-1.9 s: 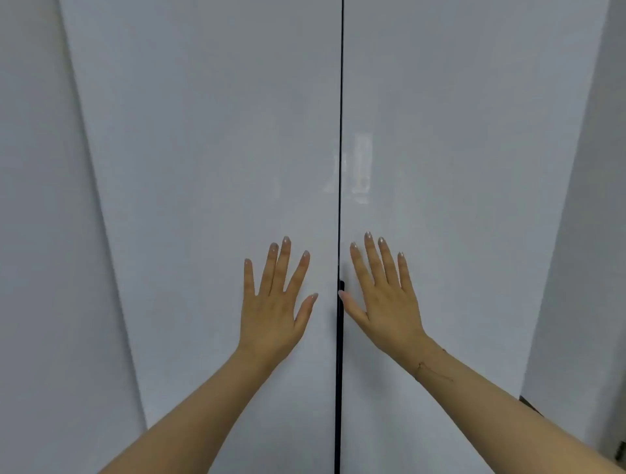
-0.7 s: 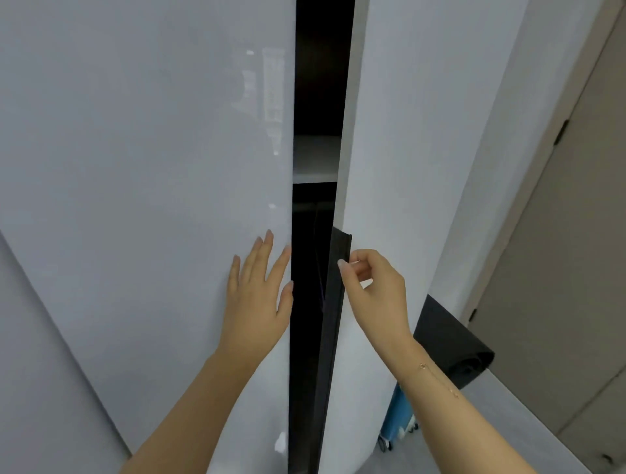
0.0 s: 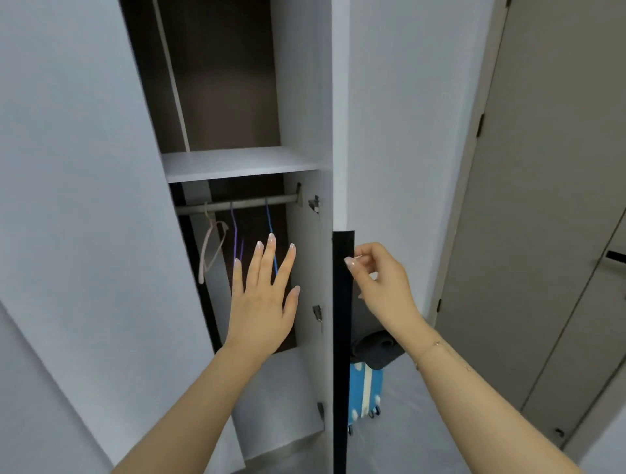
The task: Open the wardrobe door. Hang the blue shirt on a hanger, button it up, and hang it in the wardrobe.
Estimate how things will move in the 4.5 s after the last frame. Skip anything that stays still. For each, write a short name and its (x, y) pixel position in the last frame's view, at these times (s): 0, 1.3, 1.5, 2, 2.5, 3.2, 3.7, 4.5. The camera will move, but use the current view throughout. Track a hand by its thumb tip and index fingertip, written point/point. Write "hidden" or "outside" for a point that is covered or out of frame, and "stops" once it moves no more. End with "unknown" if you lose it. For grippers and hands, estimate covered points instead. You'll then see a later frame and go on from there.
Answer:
white wardrobe door with black handle: (341, 225) (319, 162) (319, 162) (319, 162) (319, 162) hidden hidden hidden
plain white wardrobe door: (98, 244) (46, 178) (43, 179) (50, 213) outside outside outside outside
left hand: (294, 285)/(286, 244) (184, 219)/(187, 202) (168, 220)/(170, 212) (122, 271)/(120, 254) outside outside outside unknown
right hand: (347, 257)/(350, 255) (220, 215)/(221, 180) (216, 210)/(215, 177) (174, 234)/(164, 200) (50, 310)/(31, 269) outside outside unknown

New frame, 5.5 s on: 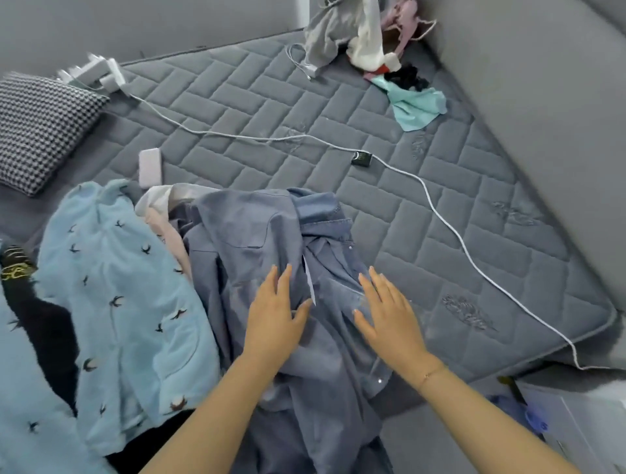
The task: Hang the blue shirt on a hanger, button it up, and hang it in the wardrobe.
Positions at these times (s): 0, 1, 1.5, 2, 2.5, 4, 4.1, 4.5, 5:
blue shirt with pale lining: (279, 318) (275, 315) (281, 328) (289, 324) (314, 338) outside outside hidden hidden
light blue denim shirt: (342, 269) (347, 254) (342, 263) (319, 216) (319, 216) (319, 216) (319, 216) (319, 216) hidden
left hand: (308, 296)/(286, 262) (285, 260)/(269, 244) (269, 265)/(270, 286) (312, 259)/(319, 280) (280, 280)/(259, 286) outside unknown
right hand: (355, 309)/(361, 273) (372, 234)/(361, 245) (361, 270)/(363, 277) (316, 328)/(317, 308) (407, 358)/(404, 359) outside unknown

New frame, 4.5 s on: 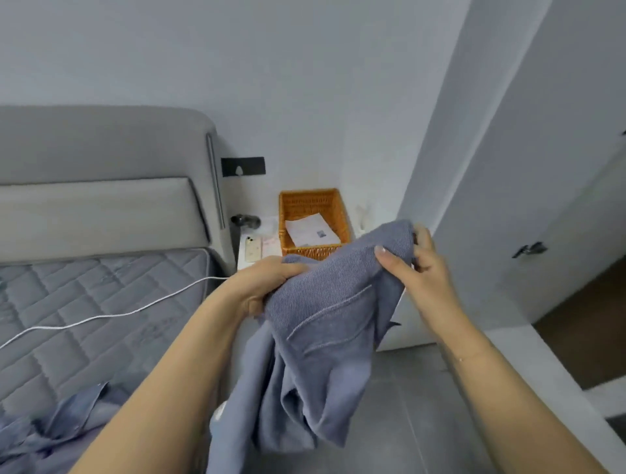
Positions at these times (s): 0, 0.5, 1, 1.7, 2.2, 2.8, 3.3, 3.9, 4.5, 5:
blue shirt with pale lining: (318, 337) (459, 293) (528, 312) (512, 317) (545, 344) (588, 390) (596, 351) outside outside outside
left hand: (316, 272)/(321, 275) (430, 248)/(426, 238) (478, 277)/(463, 290) (591, 201)/(583, 209) (460, 340)/(470, 317) outside (625, 268)/(620, 258) (624, 295)/(588, 300) outside outside
right hand: (378, 250)/(372, 252) (509, 181)/(523, 212) outside outside outside outside outside outside outside outside

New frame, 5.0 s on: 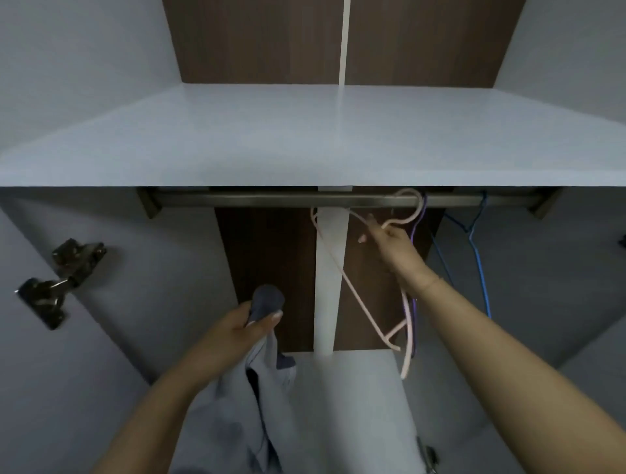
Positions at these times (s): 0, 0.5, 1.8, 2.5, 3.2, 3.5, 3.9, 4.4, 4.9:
blue shirt with pale lining: (245, 401) (279, 468) outside outside outside outside (389, 162) (333, 154) (334, 152)
pink plastic hanger: (372, 279) (429, 416) (320, 462) outside outside (460, 366) outside (333, 81) (328, 90)
left hand: (279, 310)/(272, 326) (240, 343)/(238, 350) outside outside outside (364, 378)/(351, 324) outside (310, 68)/(301, 77) (278, 60)/(261, 89)
right hand: (368, 215)/(359, 241) (435, 376)/(475, 425) outside/(521, 453) (385, 454)/(374, 446) outside outside/(601, 352) unknown

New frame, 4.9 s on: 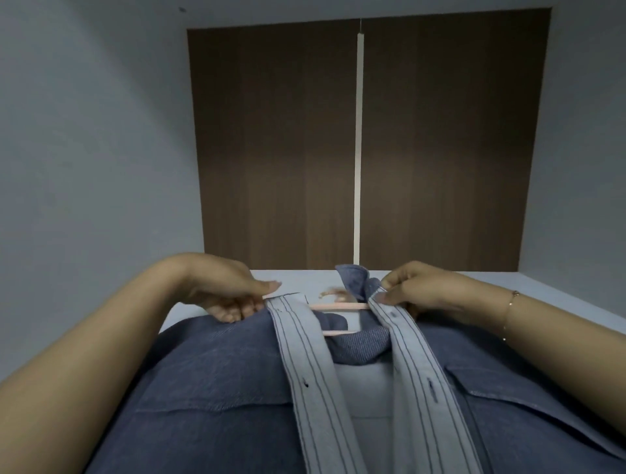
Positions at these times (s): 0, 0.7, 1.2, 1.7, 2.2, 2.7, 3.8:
blue shirt with pale lining: (342, 391) (367, 405) (378, 397) (375, 392) (372, 393) (370, 386) (367, 392)
pink plastic hanger: (335, 311) (370, 312) hidden hidden hidden hidden hidden
left hand: (282, 289)/(262, 316) (345, 294)/(356, 296) (385, 314)/(365, 317) (372, 311)/(374, 324) (369, 310)/(371, 326) (368, 309)/(372, 317) (363, 317)/(359, 321)
right hand: (375, 301)/(377, 309) (382, 307)/(401, 319) (398, 322)/(397, 332) (369, 322)/(376, 324) (372, 326)/(383, 324) (392, 303)/(375, 307) (360, 328)/(369, 328)

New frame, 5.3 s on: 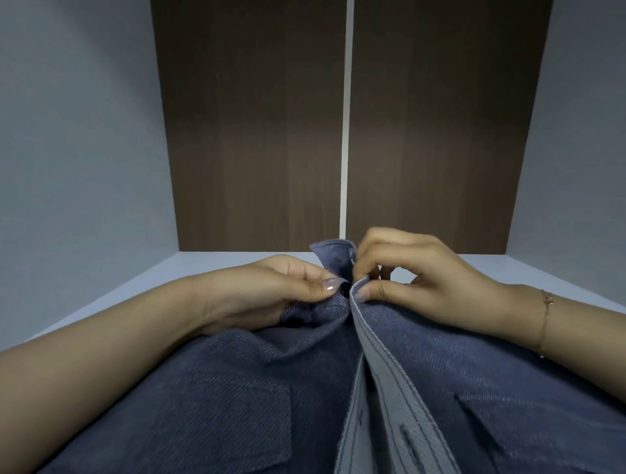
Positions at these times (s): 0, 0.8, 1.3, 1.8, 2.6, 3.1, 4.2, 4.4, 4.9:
blue shirt with pale lining: (352, 386) (356, 377) (359, 381) (359, 379) (364, 397) (354, 403) (351, 414) (347, 414) (357, 404)
left hand: (340, 294)/(352, 305) (364, 299)/(346, 319) (359, 303)/(356, 321) (358, 299)/(361, 312) (355, 327)/(346, 304) (358, 331)/(361, 325) (356, 327)/(362, 323) (352, 331)/(361, 327) (356, 310)/(363, 311)
right hand: (353, 288)/(358, 285) (382, 280)/(372, 283) (372, 287)/(369, 291) (368, 305)/(354, 294) (351, 305)/(352, 296) (360, 312)/(363, 331) (367, 330)/(363, 329) (371, 330)/(368, 329) (366, 292)/(362, 293)

